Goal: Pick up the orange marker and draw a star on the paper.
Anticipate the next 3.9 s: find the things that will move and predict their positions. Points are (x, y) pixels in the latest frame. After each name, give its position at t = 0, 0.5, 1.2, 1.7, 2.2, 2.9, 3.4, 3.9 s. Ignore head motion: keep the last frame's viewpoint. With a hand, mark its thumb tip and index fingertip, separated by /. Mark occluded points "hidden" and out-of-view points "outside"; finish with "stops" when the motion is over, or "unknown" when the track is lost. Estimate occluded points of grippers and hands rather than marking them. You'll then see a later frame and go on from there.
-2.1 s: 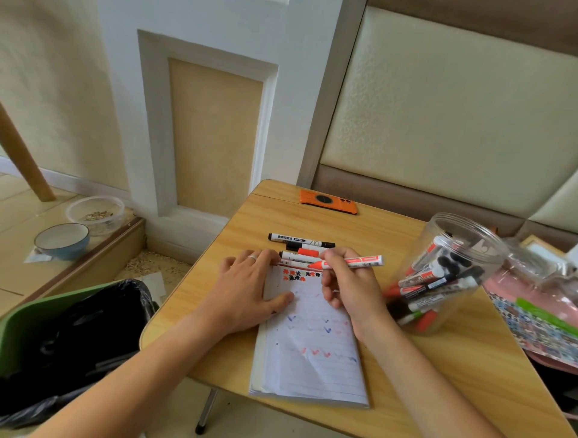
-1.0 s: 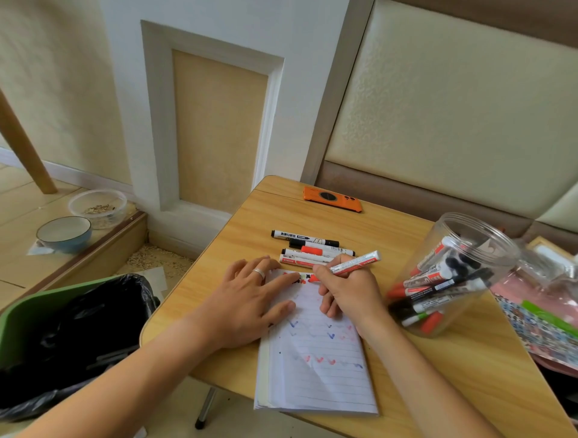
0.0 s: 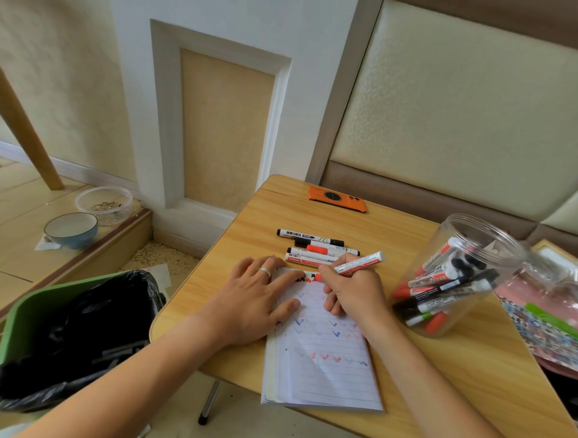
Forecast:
orange marker with white barrel: (350, 266) (348, 267) (349, 268) (341, 276) (337, 283) (326, 277) (322, 276) (306, 286)
orange marker cap: hidden hidden hidden (264, 270) (285, 276) (286, 274) (283, 275) (274, 282)
left hand: (297, 297)/(303, 269) (297, 296)/(303, 269) (299, 297)/(304, 269) (264, 271)/(266, 261) (286, 279)/(292, 270) (287, 280)/(300, 271) (295, 278)/(305, 271) (307, 292)/(315, 271)
right hand: (322, 265)/(327, 275) (321, 267)/(327, 277) (322, 268)/(327, 278) (310, 274)/(317, 284) (302, 274)/(308, 275) (319, 267)/(318, 271) (325, 259)/(321, 264) (316, 274)/(313, 281)

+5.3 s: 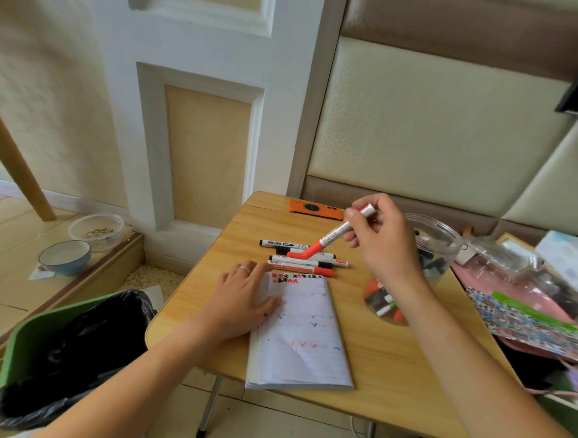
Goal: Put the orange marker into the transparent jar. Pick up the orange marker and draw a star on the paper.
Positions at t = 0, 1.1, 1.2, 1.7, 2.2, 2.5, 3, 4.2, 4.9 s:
orange marker with white barrel: (301, 267) (301, 267) (301, 267) (296, 266) (291, 258) (298, 264) (303, 288) (290, 293) (293, 288)
orange marker cap: (323, 272) (323, 272) (323, 272) (309, 279) (294, 287) (275, 284) (277, 285) (272, 283) (264, 265)
left hand: (282, 294)/(277, 264) (280, 297)/(278, 275) (279, 296)/(277, 275) (279, 295)/(278, 275) (284, 289)/(284, 276) (277, 283)/(276, 284) (277, 281)/(276, 287) (265, 275)/(264, 290) (272, 263)/(271, 259)
right hand: (352, 209)/(355, 210) (396, 210)/(404, 212) (381, 217)/(380, 207) (311, 263)/(306, 262) (290, 269)/(292, 264) (299, 263)/(301, 259) (290, 287)/(290, 285) (268, 285)/(269, 282) (285, 286)/(290, 295)

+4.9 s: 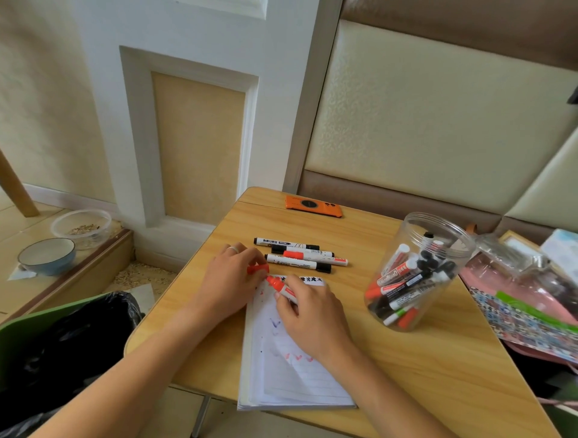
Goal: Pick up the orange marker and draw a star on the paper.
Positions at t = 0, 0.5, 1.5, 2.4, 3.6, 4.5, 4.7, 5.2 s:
orange marker with white barrel: (289, 293) (295, 291) (327, 265) (329, 270) (328, 270) (327, 271) (327, 272) (312, 285)
orange marker cap: (258, 268) (262, 270) (262, 270) (262, 270) (262, 270) (262, 270) (255, 261) (241, 272)
left hand: (267, 266)/(266, 260) (273, 276)/(266, 256) (276, 300)/(282, 274) (278, 306)/(282, 275) (278, 307)/(281, 274) (277, 301)/(273, 266) (267, 288)/(262, 262) (240, 270)/(233, 275)
right hand: (280, 291)/(286, 301) (274, 285)/(285, 294) (311, 261)/(307, 271) (306, 273)/(307, 276) (306, 273)/(309, 275) (306, 274)/(306, 279) (305, 275)/(306, 280) (285, 286)/(288, 288)

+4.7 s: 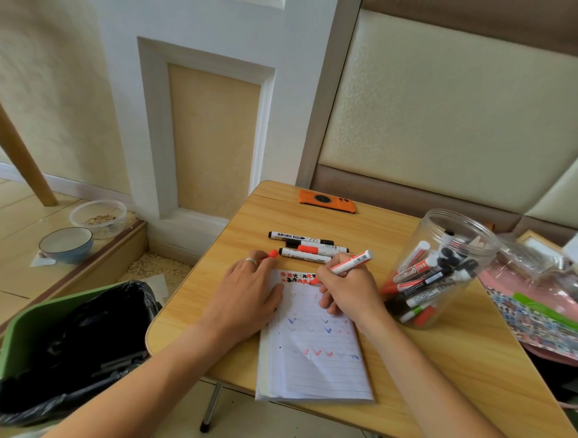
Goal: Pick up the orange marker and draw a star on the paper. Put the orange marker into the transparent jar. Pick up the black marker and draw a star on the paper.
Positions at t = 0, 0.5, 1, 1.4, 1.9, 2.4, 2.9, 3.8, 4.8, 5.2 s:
orange marker with white barrel: (343, 267) (329, 280) (331, 276) (316, 270) (305, 277) (294, 277) (296, 277) (481, 196) hidden hidden
orange marker cap: (272, 255) (257, 265) (285, 275) (282, 274) (274, 279) (264, 278) (266, 279) (447, 214) hidden hidden
left hand: (283, 281)/(278, 255) (256, 263)/(249, 267) (283, 277)/(293, 268) (285, 280)/(292, 269) (301, 297)/(305, 267) (290, 282)/(291, 276) (292, 282)/(291, 278) (296, 296)/(292, 267) (304, 294)/(298, 276) (304, 290)/(298, 273)
right hand: (320, 270)/(321, 275) (301, 280)/(304, 282) (306, 270)/(305, 270) (335, 248)/(315, 261) (312, 268)/(314, 276) (301, 271)/(308, 280) (304, 269)/(309, 278) (501, 184)/(508, 174) (426, 208)/(437, 213) (345, 244)/(338, 244)

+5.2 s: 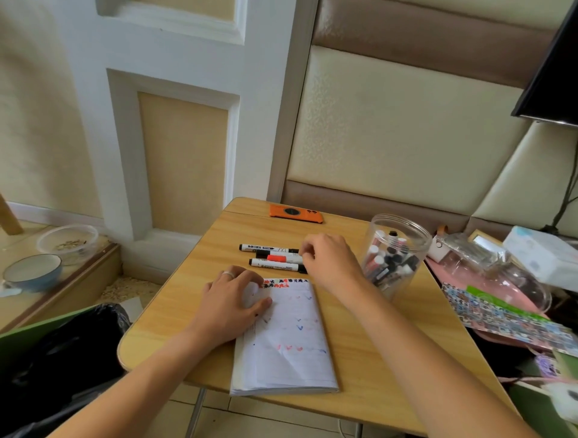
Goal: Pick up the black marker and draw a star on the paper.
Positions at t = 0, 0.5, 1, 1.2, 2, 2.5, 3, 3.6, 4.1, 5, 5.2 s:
black marker with white barrel: (278, 265) (275, 269) (291, 260) (289, 266) (276, 288) (272, 289) (273, 286) (271, 289) (293, 268) (317, 266) (316, 268)
black marker cap: (303, 268) (298, 268) (265, 281) (260, 283) (249, 283) (244, 284) (243, 271) (249, 270) (248, 269) stops
left hand: (271, 295)/(266, 280) (270, 302)/(280, 283) (271, 284)/(275, 277) (267, 285)/(269, 282) (263, 278)/(264, 286) (260, 278)/(261, 287) (249, 270)/(254, 267) (246, 260)/(247, 252) (272, 301)/(263, 271) (273, 308)/(289, 291) (273, 307)/(289, 291)
right hand: (307, 250)/(301, 251) (292, 269)/(288, 264) (281, 272)/(280, 267) (297, 255)/(306, 250) (266, 289)/(267, 288) (262, 288)/(267, 292) (264, 283)/(276, 294) (261, 286)/(272, 293) (298, 268)/(295, 265) (294, 272)/(297, 278) (295, 275)/(297, 282)

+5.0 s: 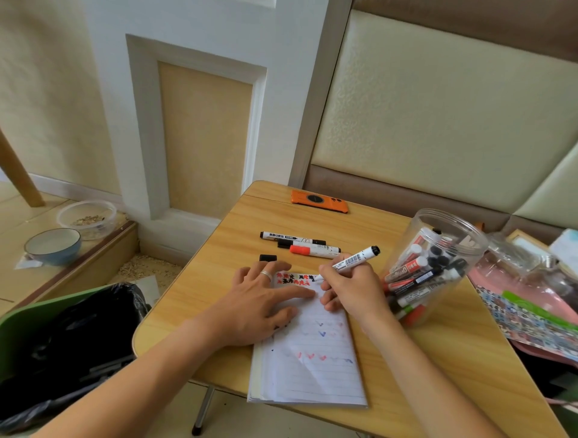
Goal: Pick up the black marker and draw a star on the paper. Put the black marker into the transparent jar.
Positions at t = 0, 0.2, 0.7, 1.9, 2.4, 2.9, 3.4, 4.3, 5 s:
black marker with white barrel: (348, 263) (346, 265) (346, 264) (347, 262) (347, 263) (339, 265) (327, 274) (325, 268) (299, 276)
black marker cap: (268, 258) (268, 258) (268, 258) (268, 258) (268, 258) (268, 261) (268, 263) (283, 272) (268, 278)
left hand: (297, 305)/(315, 288) (297, 305)/(315, 288) (302, 309)/(314, 287) (303, 317)/(315, 286) (303, 317)/(315, 285) (294, 278)/(294, 255) (269, 260)/(271, 253) (286, 273)/(297, 267) (301, 288)/(303, 264)
right hand: (321, 266)/(323, 274) (322, 270)/(323, 278) (323, 272)/(323, 281) (324, 271)/(325, 278) (324, 271)/(324, 280) (316, 268)/(316, 274) (300, 272)/(303, 279) (307, 260)/(306, 272) (318, 266)/(312, 278)

